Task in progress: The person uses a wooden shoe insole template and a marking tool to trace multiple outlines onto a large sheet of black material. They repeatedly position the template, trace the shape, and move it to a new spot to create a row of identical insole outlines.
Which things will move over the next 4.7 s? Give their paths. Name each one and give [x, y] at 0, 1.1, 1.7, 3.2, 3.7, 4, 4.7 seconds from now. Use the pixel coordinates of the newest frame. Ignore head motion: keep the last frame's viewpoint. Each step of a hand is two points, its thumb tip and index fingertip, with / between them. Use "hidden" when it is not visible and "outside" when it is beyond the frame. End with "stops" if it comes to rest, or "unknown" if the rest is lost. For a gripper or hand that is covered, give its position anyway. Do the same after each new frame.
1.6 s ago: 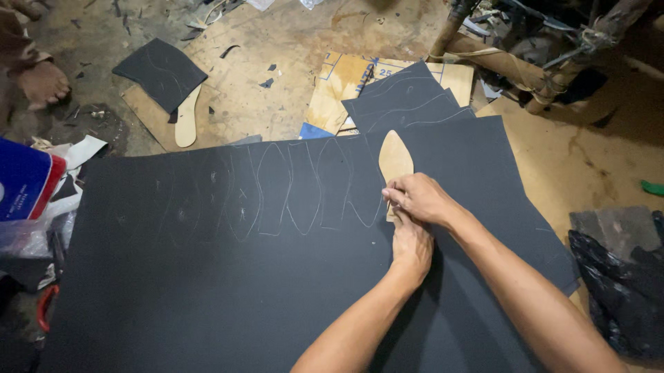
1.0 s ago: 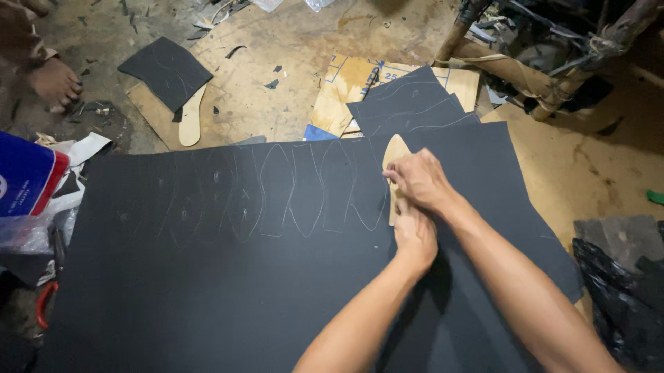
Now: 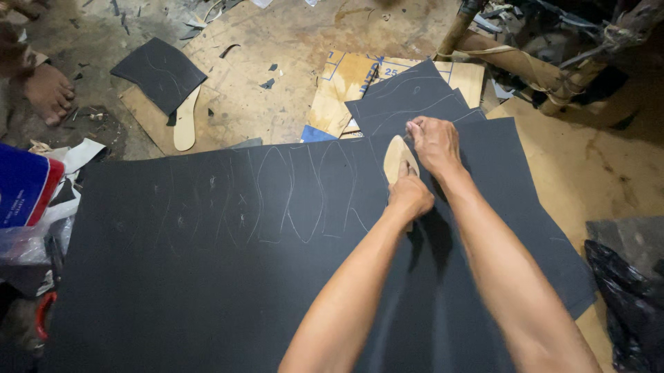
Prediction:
pointed wooden insole template: [400, 172] [399, 173] [449, 220] [428, 180] [429, 179] [425, 172] [422, 173]
thin silver marking pen: [412, 127] [414, 220] hidden [447, 147] [446, 141] [421, 185] [418, 139]
left hand: [422, 192]/[407, 164] [409, 174]/[406, 158] [422, 202]/[430, 190] [441, 231]/[428, 204] [434, 232]/[431, 206] [452, 236]/[447, 211] [445, 190]/[449, 155]
right hand: [409, 123]/[410, 127] [417, 222]/[419, 226] [450, 187]/[435, 199] [427, 158]/[436, 154] [432, 151]/[440, 149] [423, 179]/[423, 187] [414, 135]/[417, 140]

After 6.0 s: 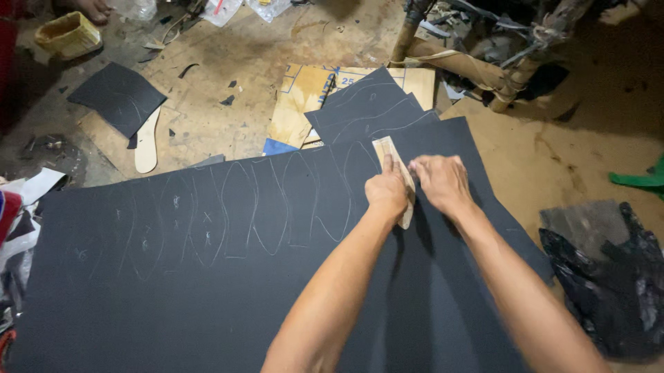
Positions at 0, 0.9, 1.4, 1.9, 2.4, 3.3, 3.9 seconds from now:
pointed wooden insole template: [399, 178] [402, 180] [400, 178] [394, 175] [429, 178] [423, 174] [423, 175]
thin silver marking pen: [414, 168] [406, 219] [416, 195] [426, 184] [455, 147] [440, 147] [444, 145]
left hand: [398, 192]/[393, 158] [392, 191]/[389, 169] [389, 180]/[390, 171] [390, 185]/[371, 161] [406, 183]/[413, 163] [439, 223]/[407, 175] [440, 224]/[429, 200]
right hand: [412, 162]/[413, 167] [407, 219]/[403, 220] [411, 195]/[413, 195] [426, 166]/[415, 179] [431, 155]/[431, 155] [422, 157]/[430, 147] [426, 157]/[437, 148]

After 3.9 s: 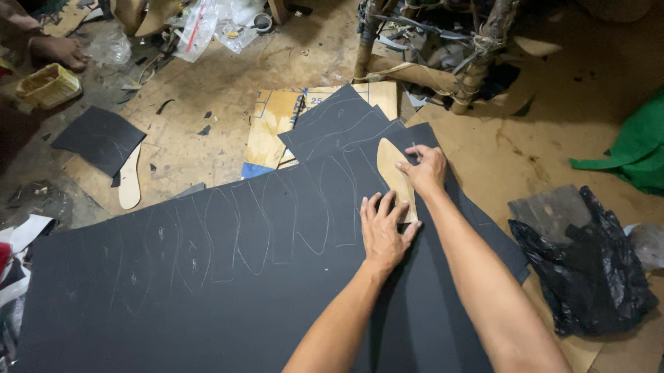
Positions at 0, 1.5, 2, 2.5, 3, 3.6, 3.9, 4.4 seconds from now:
pointed wooden insole template: [398, 180] [387, 171] [388, 171] [398, 175] stops
thin silver marking pen: [416, 150] [382, 140] [390, 133] [413, 156] [416, 211] [414, 205] [420, 203] [429, 197]
left hand: [418, 226]/[405, 204] [413, 214]/[395, 170] [406, 193]/[391, 164] [402, 196]/[392, 165] [401, 197]/[401, 173] [400, 200]/[398, 175] [401, 208]/[397, 178] [395, 200]/[387, 190]
right hand: [400, 163]/[410, 153] [379, 137]/[380, 140] [387, 129]/[388, 134] [410, 154]/[411, 160] [415, 209]/[414, 211] [409, 206]/[408, 209] [419, 201]/[420, 207] [422, 185]/[412, 195]

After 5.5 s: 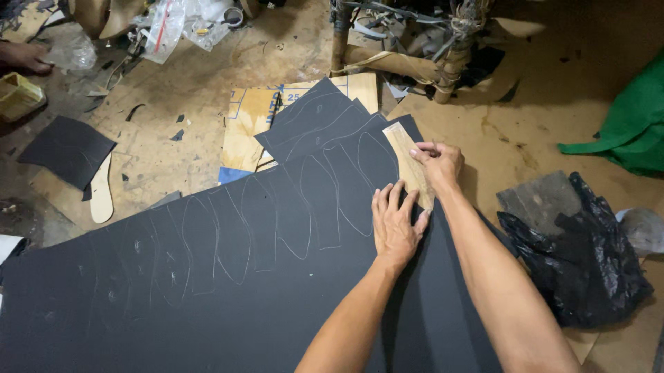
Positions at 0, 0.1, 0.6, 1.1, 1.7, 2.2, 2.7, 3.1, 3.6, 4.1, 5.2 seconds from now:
thin silver marking pen: [426, 151] [426, 151] [427, 147] [432, 147] [435, 144] [422, 162] [404, 161] [395, 123] [396, 115] [422, 120] [422, 185]
left hand: [426, 214]/[416, 191] [426, 214]/[416, 191] [428, 214]/[427, 195] [429, 219]/[435, 199] [426, 221]/[431, 195] [443, 217]/[434, 196] [441, 212]/[447, 180] [430, 185]/[412, 153] [429, 198]/[408, 146] [419, 181]/[409, 148] [404, 179]/[413, 168]
right hand: [412, 151]/[419, 145] [412, 151]/[418, 145] [410, 147]/[416, 140] [416, 145]/[419, 141] [424, 138]/[422, 138] [419, 156]/[420, 169] [400, 157]/[403, 161] [391, 118]/[391, 127] [391, 106]/[388, 113] [417, 114]/[413, 123] [420, 187]/[419, 186]

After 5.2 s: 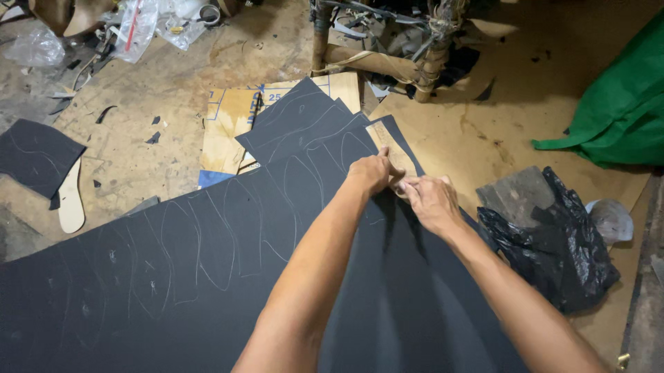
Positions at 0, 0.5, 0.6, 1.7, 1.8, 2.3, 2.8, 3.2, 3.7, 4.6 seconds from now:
pointed wooden insole template: [395, 159] [398, 165] [397, 165] [358, 177] [358, 177] [351, 172] [264, 219] [128, 330] [71, 337] outside
thin silver marking pen: [406, 183] [428, 184] [429, 178] [401, 178] [406, 197] [388, 172] [362, 208] [338, 240] [304, 286] [306, 314]
left hand: [388, 177]/[396, 167] [384, 175]/[403, 174] [390, 175]/[401, 172] [351, 208]/[344, 196] [350, 201]/[342, 187] [350, 226]/[352, 208] [158, 314]/[169, 301] [141, 320]/[168, 296] [70, 330]/[75, 323] outside
right hand: [403, 185]/[402, 184] [426, 179]/[423, 185] [426, 172]/[422, 177] [394, 163]/[384, 177] [386, 167]/[379, 175] [355, 197]/[382, 171] [292, 233]/[300, 230] [185, 294]/[145, 279] [305, 294]/[306, 277] [294, 340]/[296, 312]

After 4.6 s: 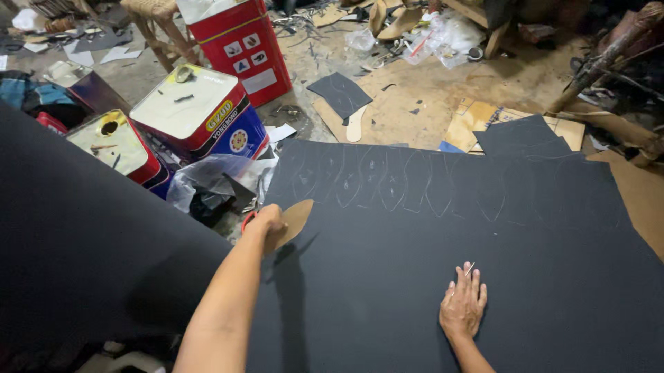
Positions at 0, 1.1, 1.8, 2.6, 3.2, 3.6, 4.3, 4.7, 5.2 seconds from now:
pointed wooden insole template: [287, 225] [294, 193] [355, 192] [379, 188] [380, 189] [389, 223] [420, 276] stops
thin silver marking pen: [470, 268] [472, 268] [472, 268] [472, 268] [473, 268] [472, 270] [464, 210] [435, 177] [420, 170]
left hand: [290, 227]/[280, 222] [307, 183]/[308, 186] [357, 175]/[358, 185] [367, 177]/[365, 179] [367, 178]/[366, 180] [389, 206]/[388, 208] [414, 266]/[409, 263] [412, 270]/[408, 267] [410, 274]/[406, 271]
right hand: [451, 282]/[460, 264] [453, 282]/[464, 264] [453, 282]/[463, 263] [452, 282]/[462, 264] [452, 280]/[462, 261] [456, 280]/[463, 260] [462, 215]/[460, 213] [431, 178]/[426, 178] [415, 168]/[412, 172]

